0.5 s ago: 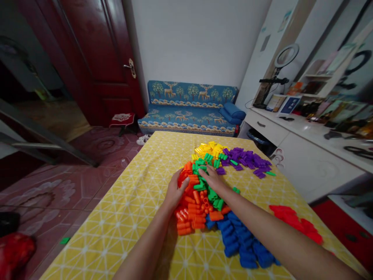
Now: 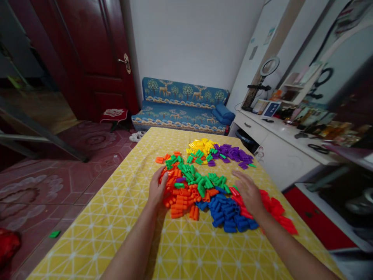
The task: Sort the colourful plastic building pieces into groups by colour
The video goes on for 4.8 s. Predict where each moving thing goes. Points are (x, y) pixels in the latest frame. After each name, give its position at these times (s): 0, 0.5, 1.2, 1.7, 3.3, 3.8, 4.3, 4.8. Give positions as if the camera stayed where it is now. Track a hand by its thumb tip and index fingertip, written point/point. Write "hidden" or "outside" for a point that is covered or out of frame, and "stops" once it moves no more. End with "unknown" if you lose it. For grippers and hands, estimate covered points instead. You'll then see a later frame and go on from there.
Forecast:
pile of colourful plastic building pieces: (210, 185) (207, 187) (185, 192) (187, 193) (182, 179) (184, 182) (183, 179) (184, 186)
left hand: (167, 173)/(166, 167) (170, 172)/(171, 167) (160, 170)/(162, 163) (156, 169)/(159, 165) (149, 165)/(154, 166) (150, 165)/(153, 167) unknown
right hand: (237, 182)/(232, 174) (250, 193)/(248, 182) (185, 170)/(180, 160) (217, 265)/(229, 222) (222, 167)/(216, 160) unknown

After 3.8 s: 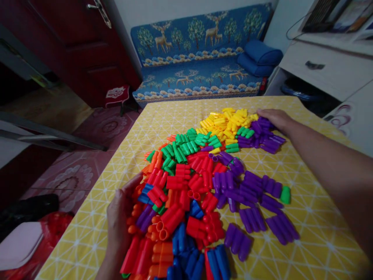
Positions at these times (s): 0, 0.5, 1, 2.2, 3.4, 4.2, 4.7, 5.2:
pile of colourful plastic building pieces: (195, 191) (189, 199) (197, 193) (194, 198) (161, 212) (174, 201) (165, 226) (165, 218)

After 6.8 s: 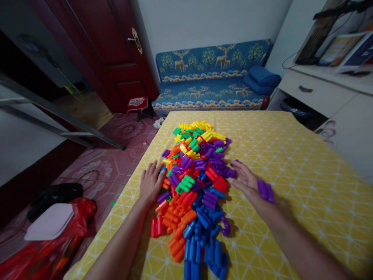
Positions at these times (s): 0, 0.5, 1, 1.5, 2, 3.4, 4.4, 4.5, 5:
pile of colourful plastic building pieces: (194, 189) (195, 186) (194, 172) (201, 176) (219, 177) (217, 179) (217, 171) (217, 172) (219, 177)
left hand: (163, 170)/(164, 163) (185, 168)/(182, 157) (173, 127)/(171, 124) (191, 122)/(191, 119) (210, 123)/(211, 123) (209, 265)/(223, 249) (181, 134)/(172, 129) (182, 135)/(175, 132) unknown
right hand: (228, 179)/(231, 162) (195, 202)/(204, 168) (225, 135)/(221, 130) (210, 126)/(207, 124) (223, 128)/(219, 125) unknown

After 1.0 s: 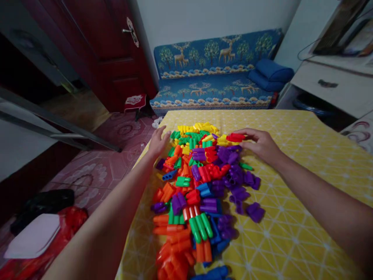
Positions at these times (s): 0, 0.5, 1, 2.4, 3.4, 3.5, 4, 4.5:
pile of colourful plastic building pieces: (195, 187) (205, 191) (226, 194) (224, 196) (226, 189) (226, 189) (227, 194) (231, 197)
left hand: (170, 132)/(167, 128) (192, 125)/(191, 121) (215, 127)/(216, 126) outside (179, 142)/(169, 134) (180, 142)/(172, 137) unknown
right hand: (237, 144)/(230, 136) (215, 131)/(211, 127) (233, 133)/(227, 129) unknown

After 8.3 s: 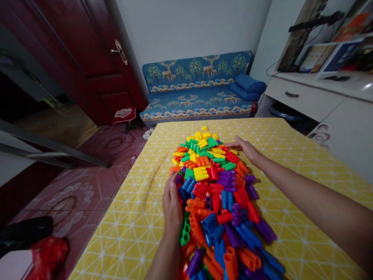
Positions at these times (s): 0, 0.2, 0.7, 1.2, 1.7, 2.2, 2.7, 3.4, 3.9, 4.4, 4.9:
pile of colourful plastic building pieces: (216, 198) (213, 192) (211, 189) (211, 194) (212, 198) (211, 214) (206, 213) (204, 214) (206, 211) (206, 211) (208, 217)
right hand: (232, 136)/(225, 145) (215, 128)/(216, 129) (196, 128)/(196, 136) unknown

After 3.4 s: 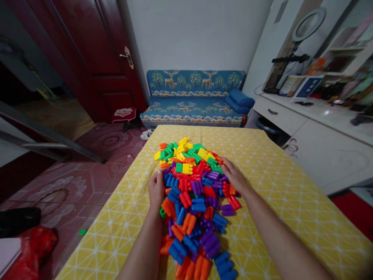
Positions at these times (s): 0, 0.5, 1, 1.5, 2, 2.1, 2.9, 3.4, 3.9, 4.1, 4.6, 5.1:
pile of colourful plastic building pieces: (194, 198) (195, 195) (195, 195) (196, 198) (195, 197) (195, 197) (194, 199) (191, 206) (188, 201) (188, 197) stops
left hand: (161, 170)/(167, 169) (162, 170)/(168, 169) (161, 170)/(167, 169) (161, 170)/(167, 169) (161, 170)/(167, 169) (161, 169)/(167, 169) (157, 169)/(163, 167) (153, 169)/(161, 167) stops
right hand: (223, 164)/(221, 157) (217, 154)/(215, 151) (197, 158)/(195, 154) (221, 168)/(218, 163) (215, 171)/(213, 168) (215, 172)/(213, 170) (209, 154)/(201, 154) (219, 190)/(217, 174) (226, 172)/(216, 172) (209, 163)/(207, 158) (213, 150)/(209, 152) (202, 156)/(198, 150)

